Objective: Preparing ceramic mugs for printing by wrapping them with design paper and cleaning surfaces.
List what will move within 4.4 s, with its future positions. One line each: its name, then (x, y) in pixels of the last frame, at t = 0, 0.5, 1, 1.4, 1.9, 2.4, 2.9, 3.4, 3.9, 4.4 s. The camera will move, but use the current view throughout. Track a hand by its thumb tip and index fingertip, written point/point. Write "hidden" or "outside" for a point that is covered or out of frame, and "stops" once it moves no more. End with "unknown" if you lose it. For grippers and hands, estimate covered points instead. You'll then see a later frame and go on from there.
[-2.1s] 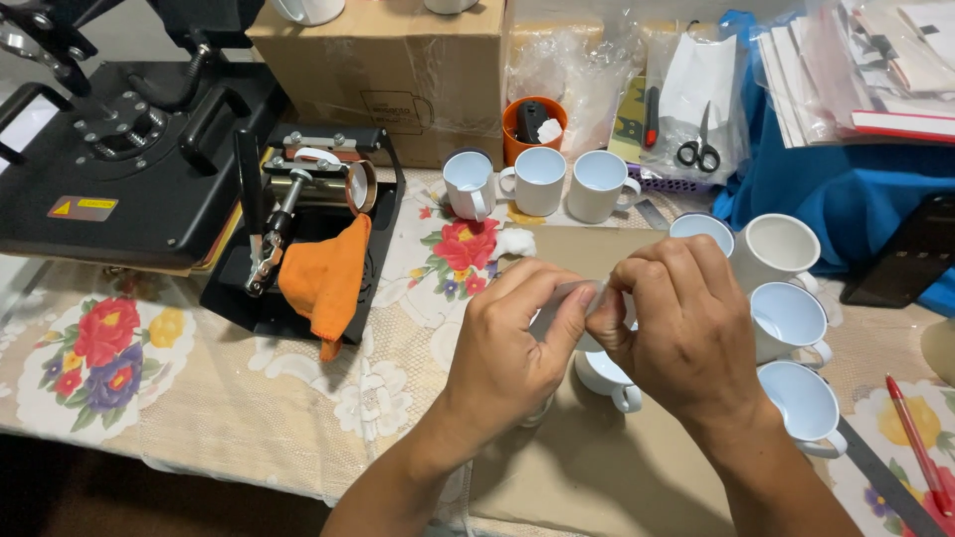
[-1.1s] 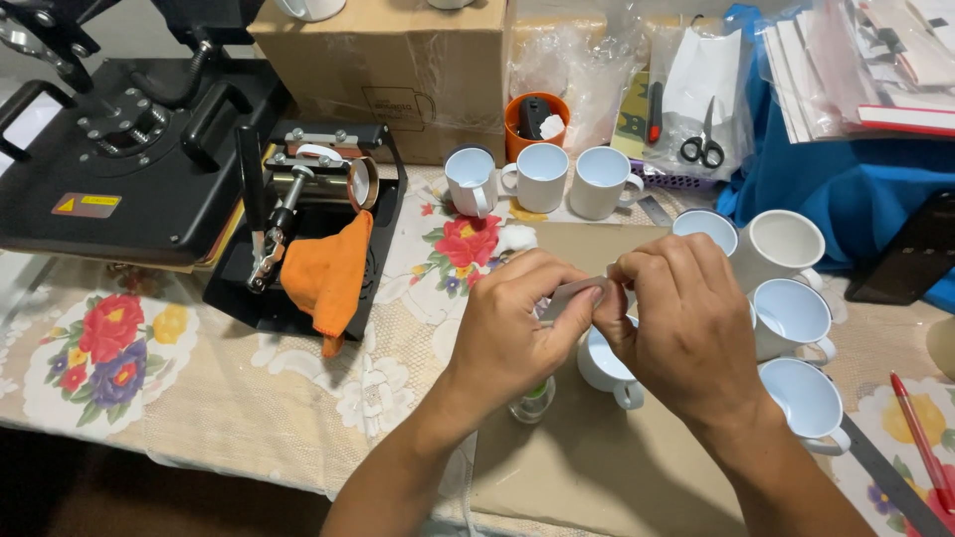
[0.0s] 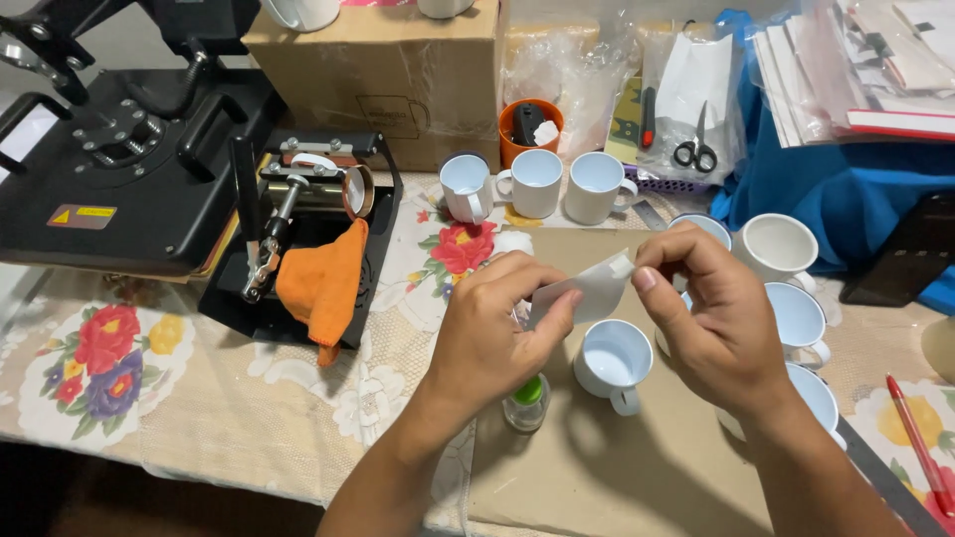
printed design paper: (582, 291) (476, 258) (450, 277) (403, 287) (365, 297) (404, 282) (516, 251) (573, 276) (573, 263) (541, 248)
left hand: (573, 294)/(569, 289) (459, 270)/(457, 269) (428, 278)/(430, 275) (393, 306)/(390, 304) (341, 317)/(336, 309) (360, 283)/(365, 277) (524, 288)/(513, 285) (552, 286)/(552, 295) (560, 299)/(567, 291) (558, 299)/(559, 291)
right hand: (643, 270)/(642, 277) (586, 208)/(586, 208) (584, 228)/(578, 221) (552, 223)/(542, 218) (471, 275)/(459, 272) (471, 288)/(436, 229) (536, 242)/(538, 229) (599, 308)/(625, 288) (585, 299)/(597, 292) (568, 278)/(576, 273)

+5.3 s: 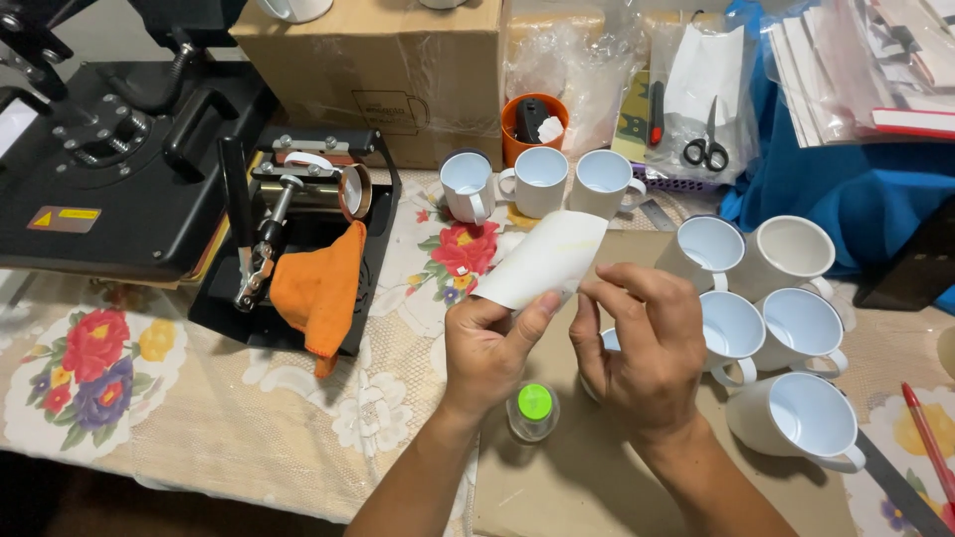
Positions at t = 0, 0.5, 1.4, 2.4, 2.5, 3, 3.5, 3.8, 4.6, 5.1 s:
printed design paper: (543, 261) (538, 261) (532, 261) (536, 262) (526, 262) (516, 262) (512, 253) stops
left hand: (557, 310)/(555, 298) (550, 319)/(547, 323) (540, 310)/(538, 320) (540, 313)/(542, 313) (537, 312)/(536, 310) (537, 310)/(535, 302) (527, 295)/(535, 287) (529, 293)/(528, 275) (526, 285)/(526, 270) (525, 279)/(526, 268)
right hand: (589, 294)/(588, 286) (574, 296)/(585, 304) (571, 304)/(583, 305) (572, 295)/(588, 305) (571, 293)/(578, 298) (567, 281)/(571, 286) (569, 274)/(572, 283) (555, 278)/(556, 284) (564, 274)/(563, 281) (568, 276)/(566, 282)

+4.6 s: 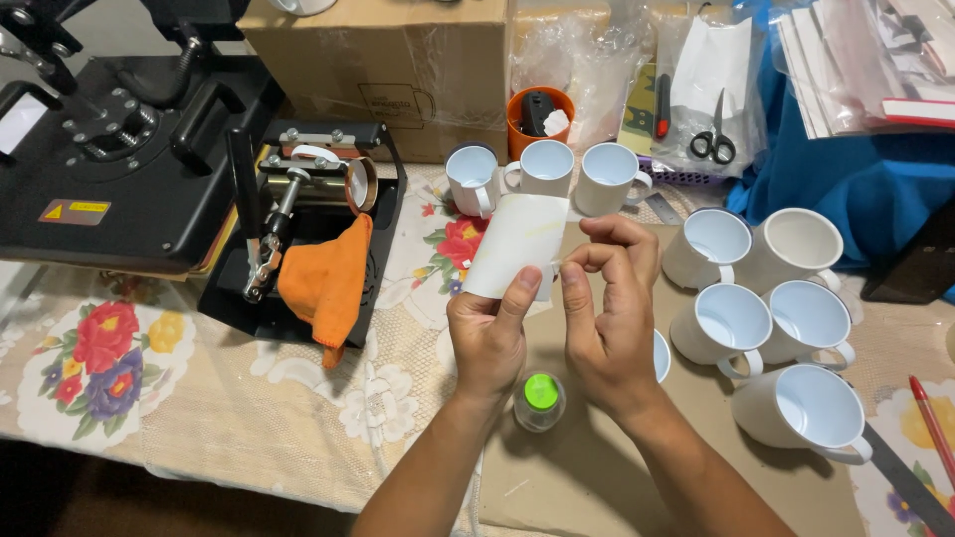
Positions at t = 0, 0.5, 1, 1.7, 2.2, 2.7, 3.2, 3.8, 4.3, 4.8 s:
printed design paper: (516, 248) (516, 248) (503, 244) (453, 258) (453, 329) (453, 329) (457, 327) (489, 306) (387, 329) (413, 294)
small scrap of tape: (555, 270) (559, 270) (582, 259) (711, 321) hidden hidden hidden (924, 241) outside hidden
left hand: (533, 276)/(532, 262) (532, 270)/(533, 259) (524, 272)/(524, 261) (402, 295)/(411, 317) (384, 357)/(389, 342) (375, 363)/(384, 335) (408, 352)/(369, 322) (409, 291)/(399, 278) (327, 360)/(303, 353) (382, 344)/(365, 328)
right hand: (572, 264)/(570, 271) (575, 265)/(574, 272) (603, 257)/(591, 253) (718, 317)/(701, 322) (502, 231)/(502, 222) (470, 277)/(462, 267) (481, 231)/(469, 229) (896, 219)/(850, 227) outside outside

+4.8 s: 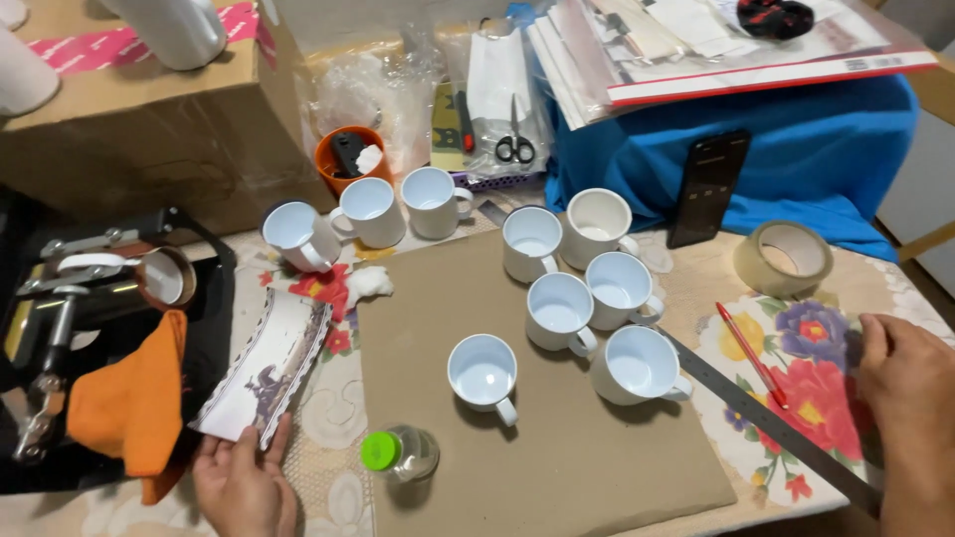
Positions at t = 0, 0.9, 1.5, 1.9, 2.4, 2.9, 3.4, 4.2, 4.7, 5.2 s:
printed design paper: (269, 367) (274, 342) stops
white cotton wad: (369, 283) (369, 283) (369, 283) (369, 283) (391, 270) (392, 294) (399, 297) (426, 308) (457, 305) (591, 304)
left hand: (250, 429)/(227, 419) (283, 419)/(214, 417) (374, 362)/(383, 347) (339, 368)/(358, 344) (392, 283)/(390, 252) (418, 302)/(412, 269) (417, 311)/(409, 274) (432, 304)/(431, 296) (460, 297)/(461, 294) (392, 276)/(395, 268)
right hand: (872, 318)/(874, 318) (841, 311)/(842, 306) (831, 316)/(826, 313) unknown

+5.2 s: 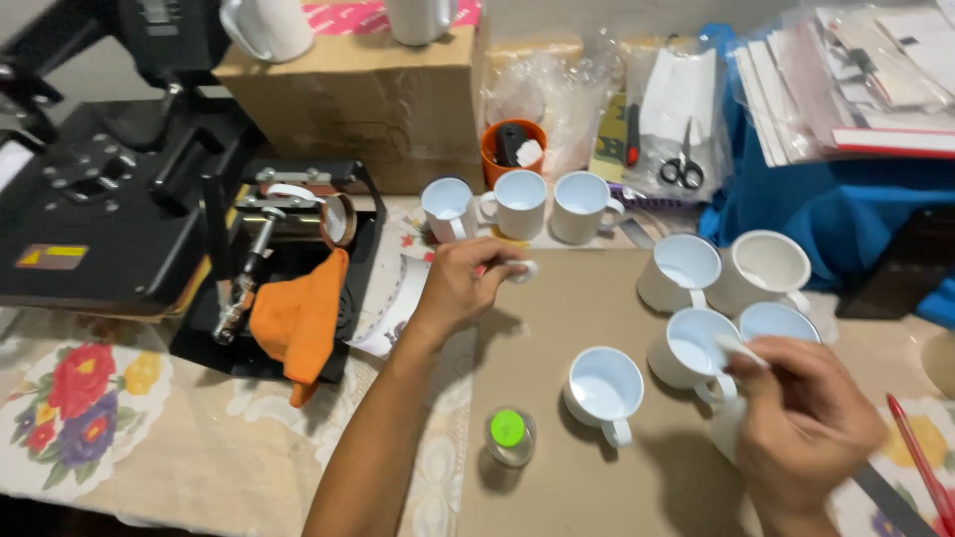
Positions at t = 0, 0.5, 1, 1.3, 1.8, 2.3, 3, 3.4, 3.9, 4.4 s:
small clear bottle: (510, 440) (510, 440) (470, 383) (450, 274) (500, 372) (503, 389) (507, 391) (502, 389) stops
green bottle cap: (507, 428) (507, 428) (511, 412) (506, 385) (498, 348) (503, 370) (506, 384) (510, 379) stops
left hand: (517, 267)/(523, 260) (479, 300)/(514, 274) (466, 378)/(471, 349) (465, 345)/(504, 313) (521, 392)/(500, 338) (521, 387)/(519, 355) (536, 408)/(526, 376) (533, 408)/(526, 365) (521, 400)/(517, 378) (520, 416)/(533, 358)
right hand: (750, 344)/(751, 349) (631, 352)/(613, 346) (563, 432)/(575, 392) (582, 447)/(593, 452) (528, 381)/(549, 342) (476, 379)/(536, 367) (534, 375)/(522, 370) (539, 366)/(509, 371) (511, 392)/(518, 361) (525, 388)/(481, 360)

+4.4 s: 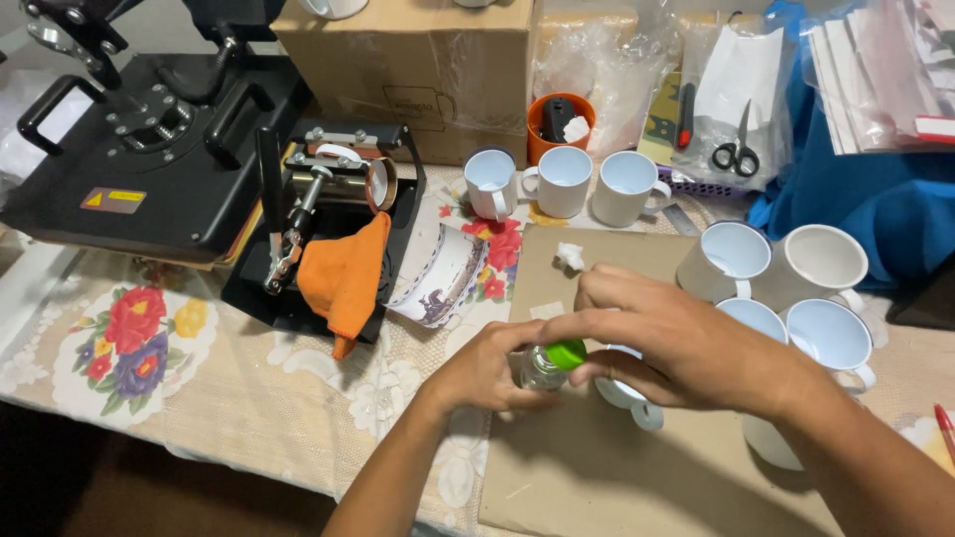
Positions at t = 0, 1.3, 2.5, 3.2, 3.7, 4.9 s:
small clear bottle: (540, 368) (558, 398) stops
green bottle cap: (566, 354) (648, 377) (622, 394) (621, 385) (622, 283) (606, 370)
white cotton wad: hidden (600, 396) (622, 395) (621, 392) (553, 373) hidden
left hand: (561, 401)/(577, 346) (591, 404)/(591, 381) (613, 401)/(630, 388) (622, 395)/(611, 396) (538, 378)/(535, 351) (589, 366)/(587, 382)
right hand: (578, 370)/(534, 340) (680, 376)/(623, 359) (614, 426)/(628, 380) (614, 418)/(629, 374) (614, 304)/(633, 276) (612, 392)/(638, 376)

